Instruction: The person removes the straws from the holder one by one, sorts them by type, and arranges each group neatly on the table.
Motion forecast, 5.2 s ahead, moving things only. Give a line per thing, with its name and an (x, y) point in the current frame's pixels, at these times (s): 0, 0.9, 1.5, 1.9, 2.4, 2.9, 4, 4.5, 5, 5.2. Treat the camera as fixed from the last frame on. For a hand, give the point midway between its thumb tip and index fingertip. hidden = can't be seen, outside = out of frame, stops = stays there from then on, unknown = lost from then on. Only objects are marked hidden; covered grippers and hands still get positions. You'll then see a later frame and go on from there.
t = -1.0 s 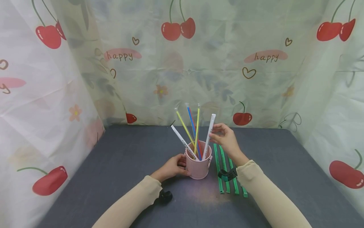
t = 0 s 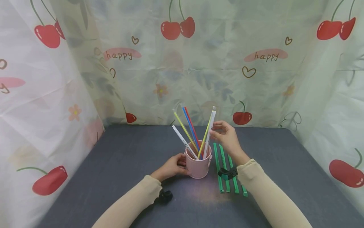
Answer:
white paper-wrapped straw: (209, 135) (212, 131) (215, 130) (218, 128) (224, 124) (233, 123) (240, 135) (242, 145) (244, 153) (244, 156)
right hand: (209, 128) (213, 123) (217, 121) (221, 118) (230, 114) (238, 112) (241, 120) (241, 128) (240, 137) (240, 140)

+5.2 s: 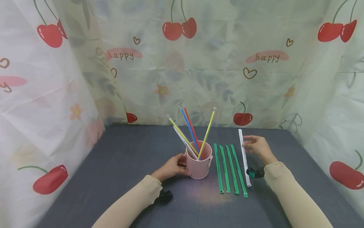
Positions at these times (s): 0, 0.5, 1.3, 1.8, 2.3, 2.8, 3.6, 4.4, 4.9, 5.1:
white paper-wrapped straw: (245, 156) (245, 162) (244, 166) stops
right hand: (241, 141) (240, 146) (239, 152) stops

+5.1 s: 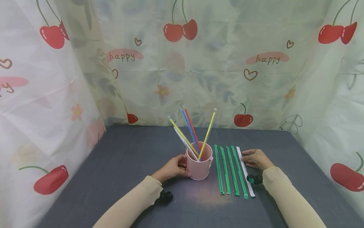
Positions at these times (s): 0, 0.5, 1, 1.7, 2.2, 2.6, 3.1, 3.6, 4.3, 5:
right hand: (240, 155) (240, 146) (233, 134) (211, 132) (196, 137) (190, 140) (187, 142) (186, 144) stops

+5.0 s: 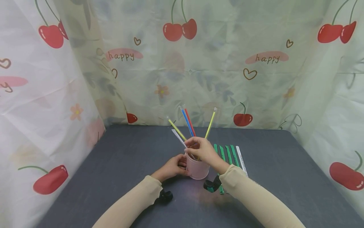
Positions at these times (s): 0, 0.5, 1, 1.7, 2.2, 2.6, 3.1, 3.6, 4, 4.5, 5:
white paper-wrapped straw: (184, 144) (189, 140) (196, 134) (208, 128) (216, 125) (223, 122) (233, 122) (238, 125) (241, 128) (242, 135) (243, 143)
right hand: (185, 146) (189, 141) (195, 133) (207, 122) (217, 118) (225, 115) (234, 114) (239, 116) (241, 119) (241, 124) (241, 130)

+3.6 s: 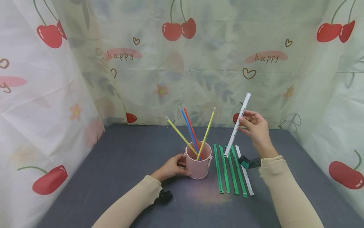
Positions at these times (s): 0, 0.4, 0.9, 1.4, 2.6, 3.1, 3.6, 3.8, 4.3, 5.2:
white paper-wrapped straw: (238, 125) (241, 128) (241, 134) (242, 142) (248, 154) (248, 159) (250, 163) (250, 165) (249, 167) (249, 168)
right hand: (239, 115) (240, 118) (240, 124) (240, 129) (244, 141) (244, 146) (245, 150) (245, 152) (244, 154) (244, 156)

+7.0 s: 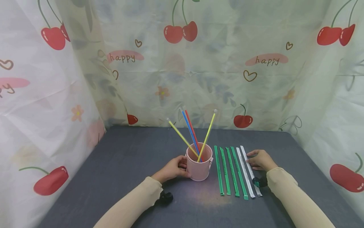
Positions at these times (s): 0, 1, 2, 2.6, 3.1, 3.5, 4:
white paper-wrapped straw: (250, 169) (244, 155) stops
right hand: (245, 158) (237, 144) (223, 134) (212, 131) (207, 134) stops

